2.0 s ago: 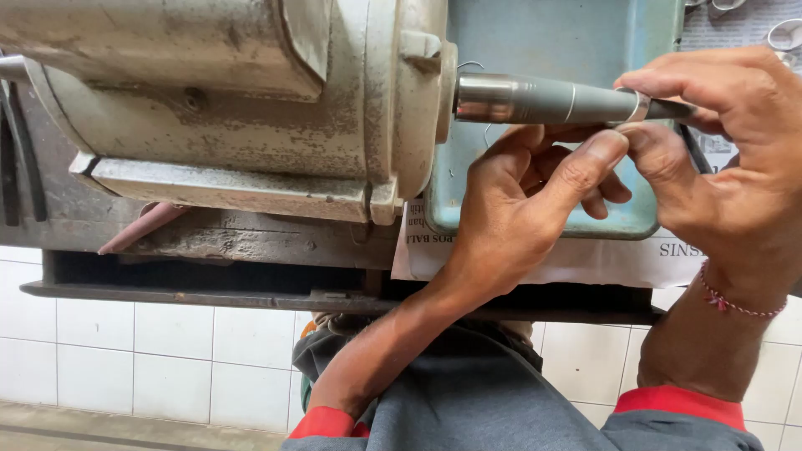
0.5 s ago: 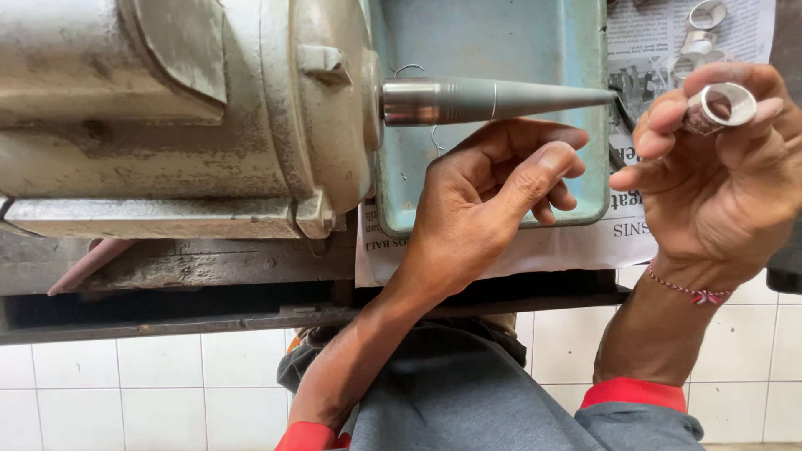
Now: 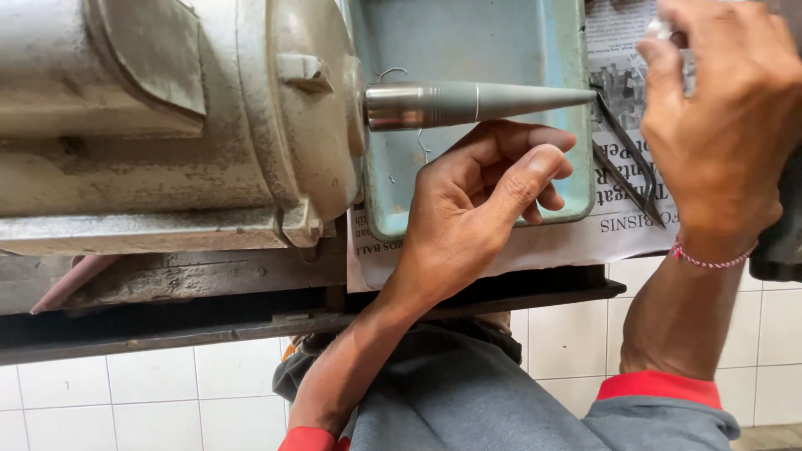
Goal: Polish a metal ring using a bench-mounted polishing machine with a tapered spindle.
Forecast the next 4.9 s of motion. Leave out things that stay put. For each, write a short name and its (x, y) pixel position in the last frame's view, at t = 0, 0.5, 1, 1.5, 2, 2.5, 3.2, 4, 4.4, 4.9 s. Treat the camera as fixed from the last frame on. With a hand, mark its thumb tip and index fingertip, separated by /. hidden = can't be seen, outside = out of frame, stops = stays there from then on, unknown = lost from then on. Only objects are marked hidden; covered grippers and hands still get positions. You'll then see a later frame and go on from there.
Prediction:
wide silver ring: hidden (664, 84) (665, 82) (666, 79) (664, 118) (599, 175) (587, 146) (542, 117) (501, 124) (484, 130)
left hand: (546, 154)/(568, 142) (545, 154)/(570, 145) (549, 159)/(570, 146) (552, 158)/(571, 149) (550, 159)/(573, 150) (584, 177)/(585, 164) (565, 174)/(572, 152) (542, 164)/(546, 122) (524, 155)/(536, 120) (511, 141)/(524, 117)
right hand: (653, 41)/(670, 12) (801, 119)/(777, 65) (649, 72)/(683, 64) (668, 85)/(674, 83) (654, 123)/(725, 82) (589, 186)/(632, 156) (583, 150)/(624, 126) (559, 109)/(595, 74) (549, 97)/(570, 73) (531, 92)/(544, 75)

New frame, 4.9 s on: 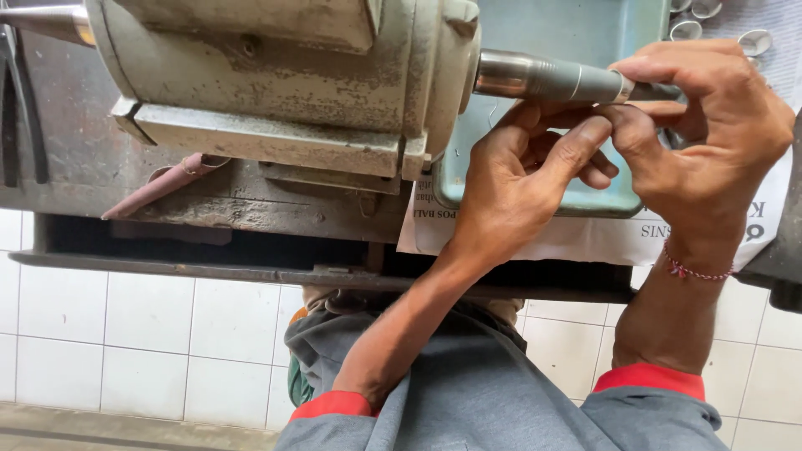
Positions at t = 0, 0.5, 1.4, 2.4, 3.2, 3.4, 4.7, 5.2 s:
left hand: (599, 124)/(607, 108) (598, 126)/(602, 111) (603, 122)/(608, 113) (608, 126)/(613, 104) (609, 127)/(613, 106) (608, 128)/(614, 100) (611, 126)/(611, 102) (618, 123)/(622, 98)

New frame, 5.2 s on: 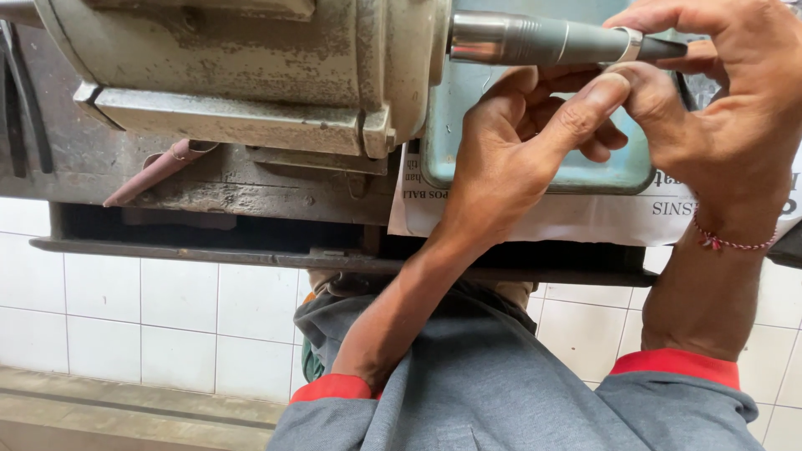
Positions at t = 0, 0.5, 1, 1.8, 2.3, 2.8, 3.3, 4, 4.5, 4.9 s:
left hand: (610, 88)/(622, 59) (608, 86)/(619, 53) (612, 87)/(625, 59) (608, 87)/(625, 52) (609, 88)/(617, 59) (608, 84)/(621, 58) (604, 85)/(620, 58) (606, 90)/(621, 60) (605, 87)/(626, 54) (607, 89)/(623, 77)
right hand: (631, 52)/(630, 24) (631, 54)/(634, 26) (627, 51)/(634, 25) (629, 52)/(634, 26) (625, 52)/(624, 24) (636, 58)/(641, 29) (643, 57)/(637, 29) (633, 56)/(634, 30) (629, 56)/(636, 25) (646, 62)/(638, 31)

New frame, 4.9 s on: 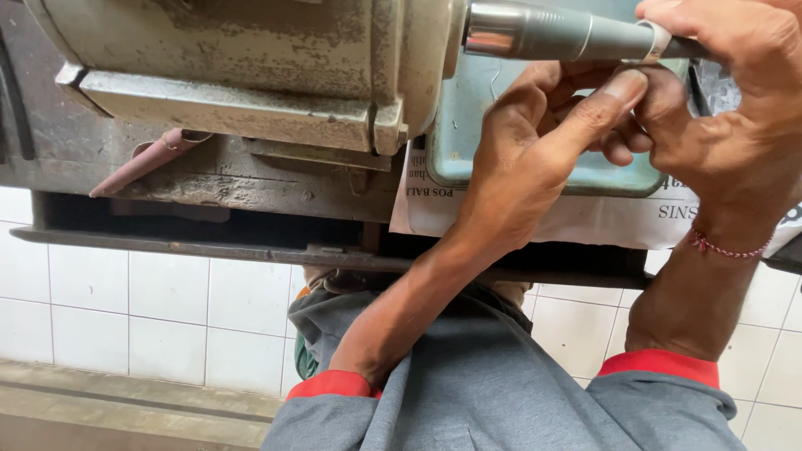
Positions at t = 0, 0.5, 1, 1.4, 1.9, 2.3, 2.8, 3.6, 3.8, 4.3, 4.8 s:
wide silver ring: (655, 43) (659, 39) (654, 41) (652, 41) (654, 41) (655, 41) (652, 38) (790, 84) (801, 127) outside (780, 114)
left hand: (633, 83)/(648, 71) (639, 79)/(656, 64) (636, 82)/(651, 65) (635, 84)/(650, 72) (631, 82)/(649, 69) (632, 82)/(650, 77) (633, 81)/(650, 67) (678, 124)/(696, 95) (708, 152)/(707, 117) (727, 150)/(713, 131) (689, 149)/(701, 108)
right hand: (671, 57)/(664, 23) (670, 51)/(665, 16) (662, 50)/(664, 16) (659, 49)/(653, 18) (666, 54)/(660, 16) (663, 49)/(663, 15) (656, 50)/(654, 19) (779, 106)/(755, 61) outside/(765, 98) outside/(764, 110) outside/(728, 108)

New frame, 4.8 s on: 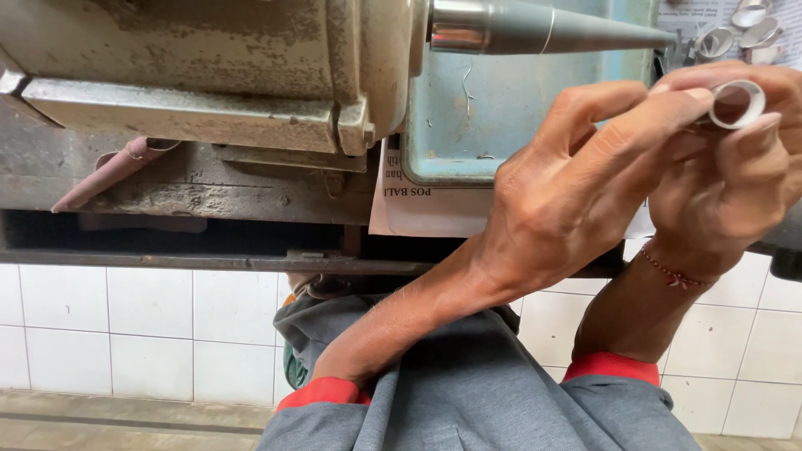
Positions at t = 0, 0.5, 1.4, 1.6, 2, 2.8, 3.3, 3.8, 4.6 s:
wide silver ring: (734, 105) (676, 69) (655, 46) (641, 44) (633, 39) (625, 37) (623, 38) stops
left hand: (652, 142)/(659, 102) (632, 121)/(643, 92) (619, 113)/(628, 82) (613, 105)/(619, 81) (604, 104)/(611, 82) (597, 101)/(601, 78) stops
right hand: (757, 115)/(688, 100) (666, 77)/(695, 41) (644, 58)/(668, 21) (631, 58)/(655, 20) (621, 52)/(643, 18) (616, 52)/(634, 17) (613, 49)/(629, 19) (613, 50)/(632, 21) (603, 51)/(630, 20)

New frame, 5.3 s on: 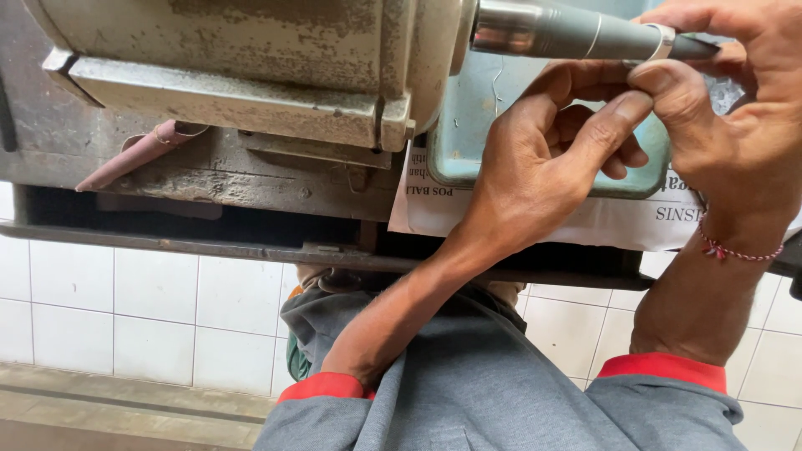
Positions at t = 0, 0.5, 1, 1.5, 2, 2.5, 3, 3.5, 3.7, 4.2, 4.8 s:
left hand: (636, 102)/(642, 79) (633, 105)/(635, 84) (638, 87)/(638, 52) (643, 82)/(648, 59) (645, 84)/(646, 60) (645, 83)/(649, 60) (645, 83)/(645, 56) (638, 87)/(641, 61) (636, 85)/(643, 59) (640, 84)/(641, 56) (640, 85)/(642, 52)

